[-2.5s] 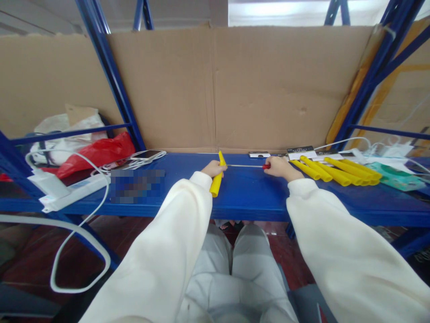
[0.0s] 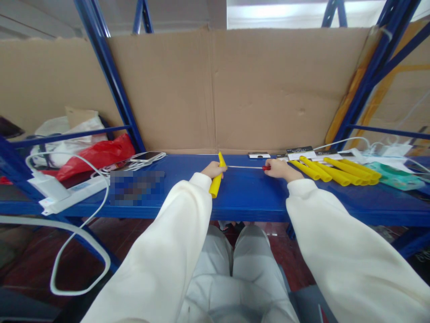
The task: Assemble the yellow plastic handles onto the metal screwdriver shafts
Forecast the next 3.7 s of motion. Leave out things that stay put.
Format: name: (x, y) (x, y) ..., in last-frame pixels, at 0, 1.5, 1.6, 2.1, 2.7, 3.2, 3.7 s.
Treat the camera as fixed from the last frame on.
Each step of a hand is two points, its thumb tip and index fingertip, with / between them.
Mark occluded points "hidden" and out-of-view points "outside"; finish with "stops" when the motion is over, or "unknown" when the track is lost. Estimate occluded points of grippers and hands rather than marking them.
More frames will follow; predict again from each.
right hand: (266, 170)/(265, 169) (265, 172)/(261, 171) (257, 172)/(253, 170) (227, 170)/(226, 170) (229, 167)/(229, 168) (262, 164)/(262, 162) (269, 157)/(268, 156)

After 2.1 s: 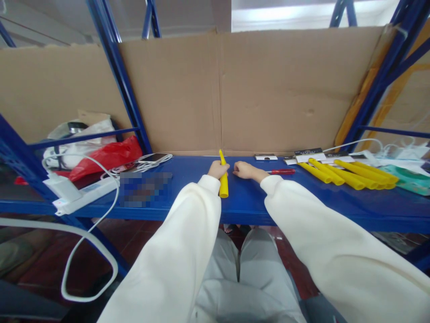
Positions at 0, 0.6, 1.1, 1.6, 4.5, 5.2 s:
left hand: (227, 167)/(230, 168) (228, 167)/(229, 168) (229, 167)/(230, 168) (231, 169)/(233, 169) (228, 168)/(225, 161) (228, 167)/(225, 161)
right hand: (233, 172)/(233, 172) (236, 168)/(235, 170) (269, 166)/(269, 163) (276, 158)/(275, 158) (270, 163)/(265, 165) unknown

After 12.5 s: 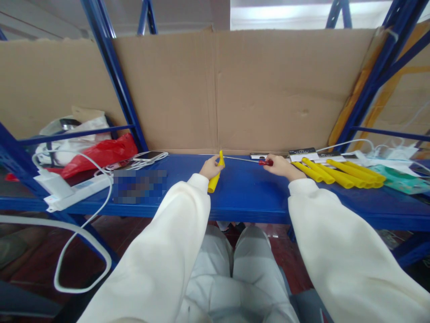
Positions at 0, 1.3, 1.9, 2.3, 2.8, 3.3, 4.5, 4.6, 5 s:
yellow T-shaped plastic handle: (217, 174) (217, 173) (217, 173) (217, 173) (217, 174) (218, 173) (222, 175) (224, 175) (232, 175)
red-handled screwdriver: (257, 161) (257, 164) (257, 164) (257, 164) (258, 164) (258, 165) (254, 175) stops
left hand: (223, 167)/(221, 157) (223, 167)/(223, 156) (222, 167)/(221, 156) (222, 167)/(222, 157) (223, 167)/(223, 156) (223, 167)/(223, 156) (228, 170)/(231, 158) (230, 171)/(235, 159) (236, 174)/(244, 161)
right hand: (265, 166)/(264, 164) (264, 169)/(265, 166) (264, 167)/(263, 167) (265, 168)/(264, 166) (265, 168)/(263, 167) (264, 169)/(264, 169) (259, 175)/(256, 174) (254, 173)/(251, 172) (241, 164)/(244, 166)

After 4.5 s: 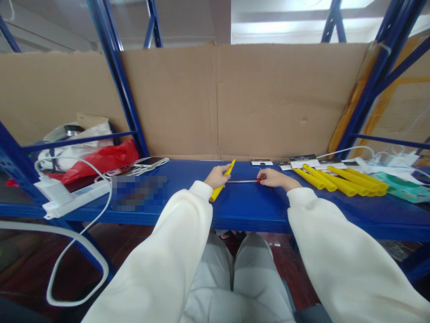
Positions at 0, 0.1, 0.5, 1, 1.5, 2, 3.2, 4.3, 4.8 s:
yellow T-shaped plastic handle: (222, 181) (225, 181) (233, 181) stops
left hand: (229, 176)/(232, 164) (231, 177)/(235, 165) (237, 180)/(245, 167) (241, 181)/(247, 167) (240, 179)/(245, 166) stops
right hand: (260, 182)/(257, 181) (255, 179)/(252, 178) (241, 170)/(244, 172) (241, 169)/(248, 171) (242, 170)/(249, 172) (268, 168)/(267, 169) (274, 171)/(268, 172) unknown

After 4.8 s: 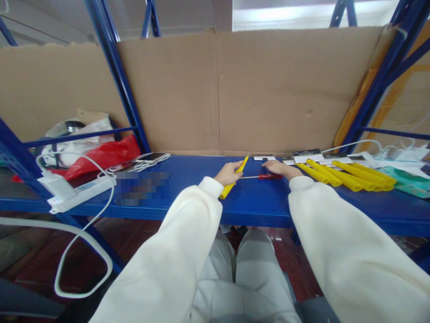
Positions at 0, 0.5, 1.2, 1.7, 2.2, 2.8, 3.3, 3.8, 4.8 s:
yellow T-shaped plastic handle: (234, 177) (234, 176) (235, 176) (255, 166) (252, 160) (225, 163) (228, 166) (229, 166) (232, 168)
left hand: (241, 174)/(245, 161) (242, 174)/(245, 161) (242, 174)/(245, 160) (260, 159)/(261, 158) (256, 153)/(258, 151) (229, 154)/(226, 146) (232, 157)/(230, 149) (234, 158)/(232, 148) (238, 165)/(245, 151)

